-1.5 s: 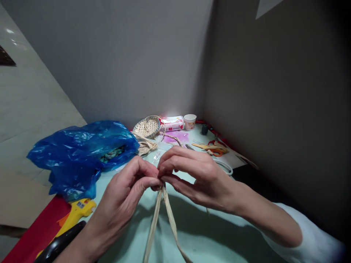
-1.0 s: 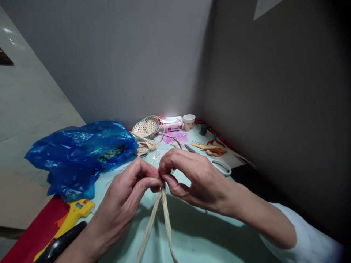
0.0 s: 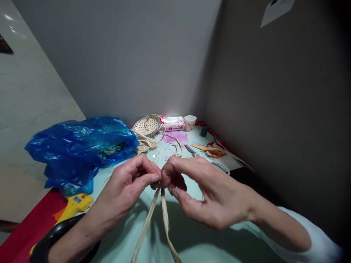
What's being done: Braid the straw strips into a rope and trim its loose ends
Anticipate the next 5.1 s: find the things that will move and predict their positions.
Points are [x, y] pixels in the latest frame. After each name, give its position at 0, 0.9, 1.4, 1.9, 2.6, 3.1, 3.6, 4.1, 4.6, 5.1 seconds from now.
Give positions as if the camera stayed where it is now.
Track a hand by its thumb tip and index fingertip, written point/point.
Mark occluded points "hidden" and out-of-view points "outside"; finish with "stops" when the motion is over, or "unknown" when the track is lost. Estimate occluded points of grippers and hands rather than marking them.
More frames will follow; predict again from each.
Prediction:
braided straw rope: [162, 186] [165, 181] [158, 177] [156, 177] [152, 179] [157, 175] [153, 174] [144, 168] [158, 176] [160, 170]
left hand: [161, 170]/[158, 179] [151, 188]/[166, 187] unknown
right hand: [177, 190]/[170, 187] [166, 173]/[169, 180] [161, 169]/[154, 179] [160, 171]/[157, 174] [160, 175]/[157, 176] [166, 171]/[166, 177] [167, 178]/[166, 178] [169, 171]/[173, 172] [167, 160]/[174, 162] [168, 160]/[170, 166]

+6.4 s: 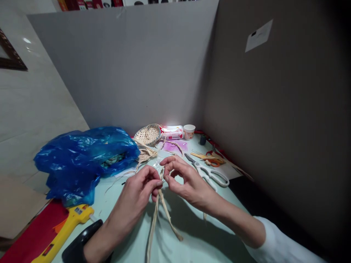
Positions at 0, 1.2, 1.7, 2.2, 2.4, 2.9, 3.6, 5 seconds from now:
left hand: [162, 178]/[161, 183] [163, 179]/[161, 184] [162, 182]/[156, 186] [155, 181]/[158, 188] [156, 182]/[161, 188] [158, 182]/[161, 186] [156, 180]/[157, 184] [154, 182]/[157, 186]
right hand: [167, 179]/[167, 181] [165, 178]/[166, 183] [166, 185]/[163, 187] [165, 179]/[157, 175] [163, 177]/[158, 179] [167, 179]/[167, 185] [161, 179]/[158, 180] [165, 182]/[162, 180]

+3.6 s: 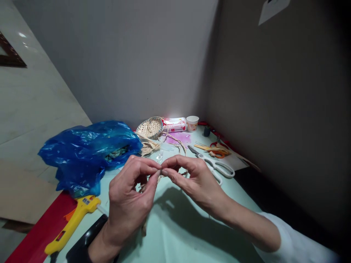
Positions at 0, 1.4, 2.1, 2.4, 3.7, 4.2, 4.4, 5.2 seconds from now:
braided straw rope: [161, 174] [161, 180] [161, 181] [164, 180] [160, 173] [164, 173] [162, 191] [164, 175]
left hand: [158, 172]/[158, 176] [156, 174]/[158, 178] [159, 175]/[161, 179] [162, 177]/[162, 181] [152, 166]/[144, 171] [159, 166]/[152, 172] [160, 190]/[163, 188] [156, 171]/[167, 174]
right hand: [163, 171]/[160, 172] [167, 174]/[163, 172] [168, 175]/[163, 177] [171, 175]/[167, 180] [178, 169]/[171, 177] [177, 169]/[171, 171] [169, 185]/[165, 188] outside

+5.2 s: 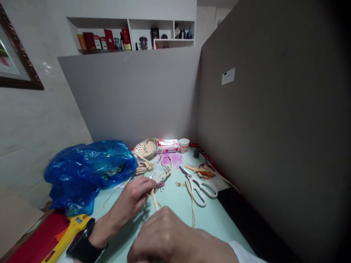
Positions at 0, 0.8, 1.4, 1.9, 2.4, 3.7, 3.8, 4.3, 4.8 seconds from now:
braided straw rope: [153, 192] [134, 186] [136, 194] [131, 180] [135, 180] [135, 186] [135, 185] [130, 180] [127, 181]
white-handled scissors: [195, 182] [195, 182] [195, 182] [195, 182] [195, 182] [191, 182] [191, 179] [171, 167] [155, 185]
left hand: [147, 189]/[157, 192] [127, 178]/[126, 173] [140, 197]/[141, 195] [136, 194]/[131, 191] [138, 198]/[135, 194] [136, 194]/[135, 192] [136, 194]/[135, 193] [129, 191]/[132, 187] [128, 194]/[129, 181]
right hand: outside [149, 194]/[144, 205] [145, 211]/[145, 223] [203, 175]/[205, 176] [198, 177]/[201, 174] [197, 190]/[196, 183] [199, 185]/[197, 179] [173, 177]/[175, 180] [159, 196]/[159, 200]

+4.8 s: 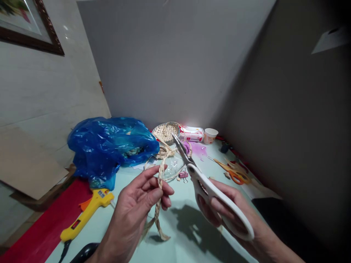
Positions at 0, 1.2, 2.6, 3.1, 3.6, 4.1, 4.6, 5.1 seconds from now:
braided straw rope: [162, 168] [161, 178] [168, 180] [170, 181] [173, 187] [172, 189] [173, 186] [173, 180]
white-handled scissors: [200, 181] [200, 189] [206, 186] [207, 187] [209, 190] [206, 192] [204, 192] [202, 190]
left hand: [165, 185]/[163, 169] [158, 187]/[160, 180] [158, 184]/[161, 179] [160, 186]/[160, 181] [160, 186]/[164, 183] [164, 188]/[171, 185] [166, 185]/[167, 184] [164, 184]/[166, 181]
right hand: [208, 198]/[199, 198] [220, 204]/[206, 182] [224, 196]/[211, 175] [226, 194]/[213, 176] [227, 195]/[214, 177] [225, 199]/[210, 181] [224, 194]/[208, 183] [225, 197]/[207, 184]

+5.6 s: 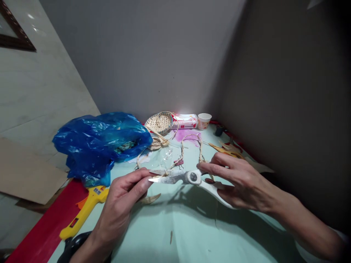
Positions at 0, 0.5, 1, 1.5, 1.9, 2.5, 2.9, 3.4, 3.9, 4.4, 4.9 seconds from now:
braided straw rope: [166, 173] [165, 175] [182, 188] [178, 188] [172, 182] [145, 167] [147, 163] [144, 168] [138, 164] [139, 170] [148, 167]
white-handled scissors: [195, 177] [197, 171] [204, 154] [189, 177] [187, 174] [192, 174] [188, 181] [185, 179] [184, 181] [181, 179] [190, 167]
left hand: [155, 177]/[160, 172] [152, 175]/[157, 173] [163, 190]/[172, 187] [163, 182]/[171, 181] [162, 180]/[165, 175] [139, 170]/[135, 166] [133, 171]/[132, 172] [131, 180]/[132, 178] [125, 177]/[130, 178] [134, 184]/[143, 179] [135, 181]/[146, 180]
right hand: [219, 180]/[198, 171] [212, 173]/[199, 166] [200, 175]/[196, 154] [184, 203]/[180, 178] [179, 204]/[181, 174] [202, 187]/[191, 171] [207, 188]/[188, 172] [205, 188]/[189, 171] [204, 192]/[186, 173] [203, 196]/[186, 178] [202, 183]/[192, 175]

